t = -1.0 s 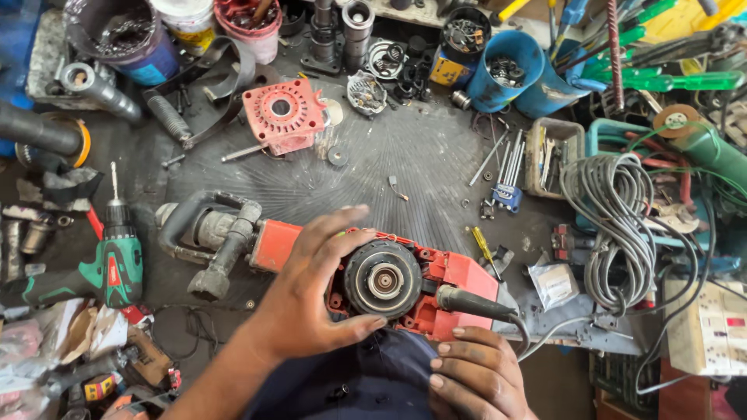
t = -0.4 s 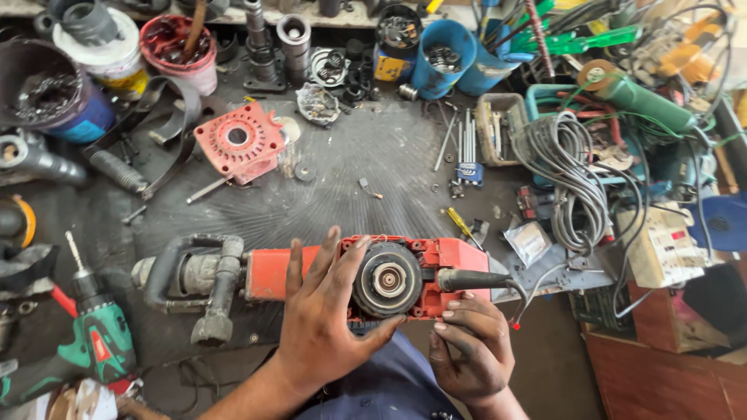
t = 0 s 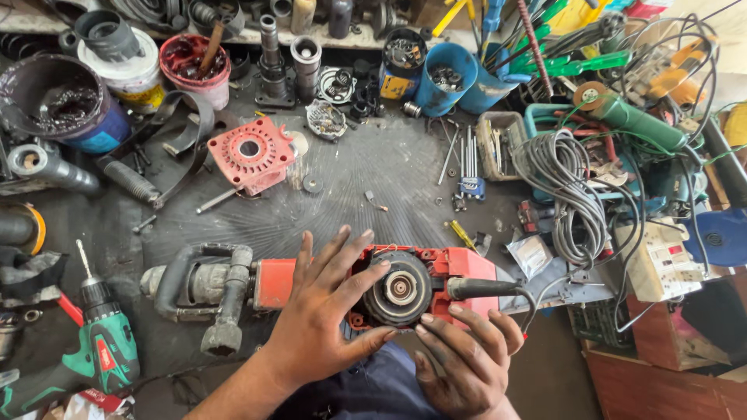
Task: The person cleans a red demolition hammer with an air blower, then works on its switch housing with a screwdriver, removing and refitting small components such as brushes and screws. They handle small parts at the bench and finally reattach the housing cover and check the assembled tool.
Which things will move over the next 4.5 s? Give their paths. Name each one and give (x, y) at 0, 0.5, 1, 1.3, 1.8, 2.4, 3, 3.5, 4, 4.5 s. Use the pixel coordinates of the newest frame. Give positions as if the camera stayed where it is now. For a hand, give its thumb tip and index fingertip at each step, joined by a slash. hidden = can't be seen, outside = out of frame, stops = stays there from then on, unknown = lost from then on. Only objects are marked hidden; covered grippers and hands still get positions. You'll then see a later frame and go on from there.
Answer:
red vented housing cover: (252, 154) (252, 154) (259, 152) (258, 153) (256, 154) (255, 139) (412, 303) (403, 288) (407, 288) (405, 301)
left hand: (392, 332)/(382, 263) (264, 188)/(220, 117) (299, 178)/(266, 98) (294, 180)/(262, 94) (291, 179)/(267, 100) (295, 164)/(261, 80) (432, 348)/(484, 249) (427, 332)/(458, 225) (393, 298)/(361, 220) (395, 311)/(356, 229)
right hand: (420, 346)/(423, 329) (479, 331)/(507, 334) (396, 328)/(460, 323) (396, 328)/(454, 324) (390, 332)/(448, 333) (408, 356)/(461, 341) (520, 309)/(507, 286) (521, 297)/(504, 281) (540, 238)/(475, 212) (446, 281)/(406, 241)

